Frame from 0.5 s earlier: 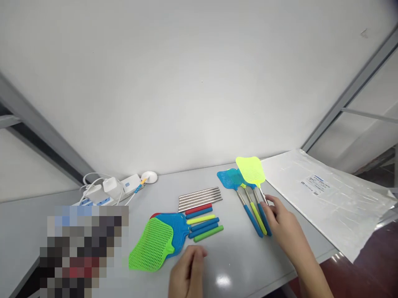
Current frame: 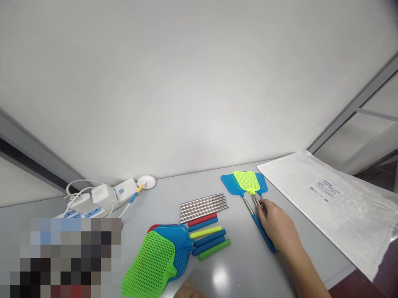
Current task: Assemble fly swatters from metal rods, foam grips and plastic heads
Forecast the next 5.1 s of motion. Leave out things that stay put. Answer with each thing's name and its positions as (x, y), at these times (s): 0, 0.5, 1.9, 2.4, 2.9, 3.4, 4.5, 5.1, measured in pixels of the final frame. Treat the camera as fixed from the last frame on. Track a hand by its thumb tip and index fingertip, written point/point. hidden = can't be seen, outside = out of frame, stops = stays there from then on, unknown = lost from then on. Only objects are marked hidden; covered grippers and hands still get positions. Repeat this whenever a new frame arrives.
green foam grip: (215, 249) (215, 249) outside outside hidden hidden hidden hidden
right hand: (259, 206)/(258, 205) (263, 204)/(263, 199) (277, 281)/(264, 265) unknown

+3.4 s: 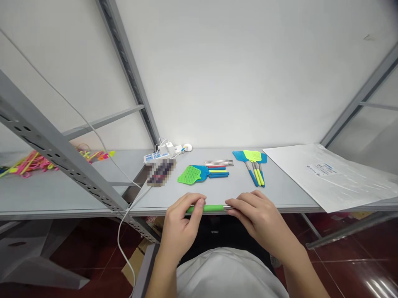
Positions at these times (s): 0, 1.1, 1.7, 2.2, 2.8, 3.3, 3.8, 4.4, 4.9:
green foam grip: (208, 209) (188, 220) (194, 218) (167, 198) (165, 196) (177, 170) hidden hidden hidden
telescopic metal rod: (228, 208) (211, 217) (208, 214) (170, 184) (168, 184) (184, 160) (218, 155) (218, 163) (219, 163)
green plastic swatter head: (190, 175) (190, 175) (190, 175) (190, 175) (185, 171) hidden hidden (230, 140) (231, 142)
left hand: (202, 202)/(206, 205) (186, 196)/(187, 200) (198, 205)/(200, 207) (168, 194)/(174, 197) (165, 189)/(174, 194) (183, 164)/(180, 172) (219, 157)/(215, 167) (219, 165)/(216, 177) (220, 165)/(218, 177)
right hand: (232, 210)/(226, 205) (217, 221)/(220, 223) (214, 215)/(214, 217) (187, 177)/(191, 163) (183, 175)/(179, 174) unknown

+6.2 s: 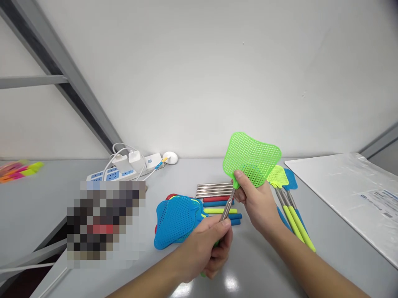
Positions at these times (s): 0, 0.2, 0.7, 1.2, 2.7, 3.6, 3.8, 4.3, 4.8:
green foam grip: (215, 246) (211, 242) (203, 240) hidden hidden hidden hidden hidden hidden
telescopic metal rod: (228, 205) (228, 204) (223, 203) (223, 206) outside hidden hidden hidden hidden
left hand: (230, 218)/(224, 241) (227, 218)/(218, 241) (220, 214)/(209, 237) (228, 214)/(220, 237) outside unknown

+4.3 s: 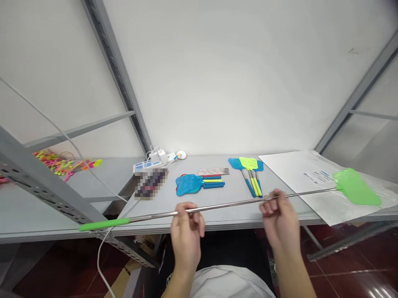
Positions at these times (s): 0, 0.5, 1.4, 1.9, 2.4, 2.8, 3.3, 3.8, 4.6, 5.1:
green foam grip: (105, 224) (162, 210) (173, 222) (190, 220) (173, 221) (182, 222) (189, 223) (164, 215) (180, 221) (178, 219)
telescopic metal rod: (230, 204) (276, 202) (274, 202) (275, 209) (270, 215) (281, 222) (284, 227) (247, 210) (242, 228) (237, 220)
green plastic swatter head: (356, 188) (385, 184) (367, 182) (359, 200) (363, 208) (370, 217) (381, 231) (345, 204) (330, 244) (317, 225)
left hand: (180, 208)/(195, 210) (172, 202)/(186, 205) (160, 213)/(173, 221) (177, 211)/(191, 218) (164, 211)/(178, 220) (170, 212)/(183, 220) (178, 212)/(192, 223) (151, 207)/(164, 215) (170, 210)/(183, 222) (168, 209)/(181, 219)
right hand: (279, 194)/(272, 195) (257, 199)/(250, 202) (250, 204)/(248, 204) (226, 217)/(225, 213) (230, 218)/(229, 217) (229, 224)/(229, 216) (229, 229)/(231, 226) (249, 211)/(247, 208) (222, 228)/(224, 225) (226, 224)/(226, 220)

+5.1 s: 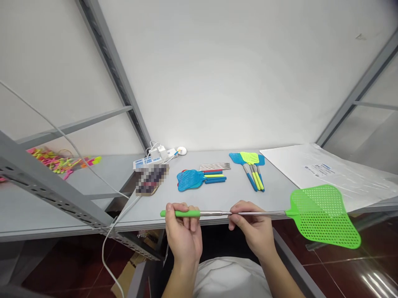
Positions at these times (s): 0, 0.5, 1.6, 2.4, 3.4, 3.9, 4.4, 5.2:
green foam grip: (181, 214) (179, 212) (188, 210) (213, 203) (252, 170) (251, 172) (252, 175) (254, 181)
telescopic metal rod: (241, 214) (234, 212) (220, 206) (242, 207) (250, 169) stops
green plastic swatter head: (323, 216) (309, 215) (266, 202) (295, 208) (243, 157) stops
left hand: (171, 204)/(184, 214) (170, 201)/(182, 212) (178, 202)/(192, 208) (204, 197)/(214, 198) unknown
right hand: (230, 218)/(230, 214) (230, 217)/(230, 213) (259, 203)/(253, 199) (228, 205)/(223, 200) (250, 169)/(251, 171) (249, 170)/(249, 172) (231, 166)/(231, 167) (218, 160)/(218, 163)

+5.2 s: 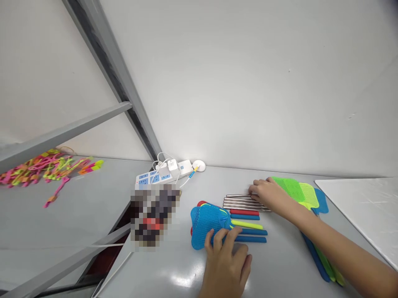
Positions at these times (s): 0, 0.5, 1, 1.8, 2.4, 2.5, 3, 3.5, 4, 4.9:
blue foam grip: (250, 239) (253, 249) (259, 271) outside outside outside outside outside outside outside
telescopic metal rod: (244, 195) (283, 193) outside hidden outside outside outside outside (168, 273) (191, 295)
blue plastic swatter head: (209, 222) (209, 222) (209, 222) (209, 222) (209, 222) (209, 222) (209, 222) (209, 222) (206, 225) (251, 240)
left hand: (248, 253)/(247, 253) (254, 261)/(246, 254) (243, 279)/(251, 277) outside unknown
right hand: (253, 191)/(253, 196) (289, 202)/(290, 199) outside unknown

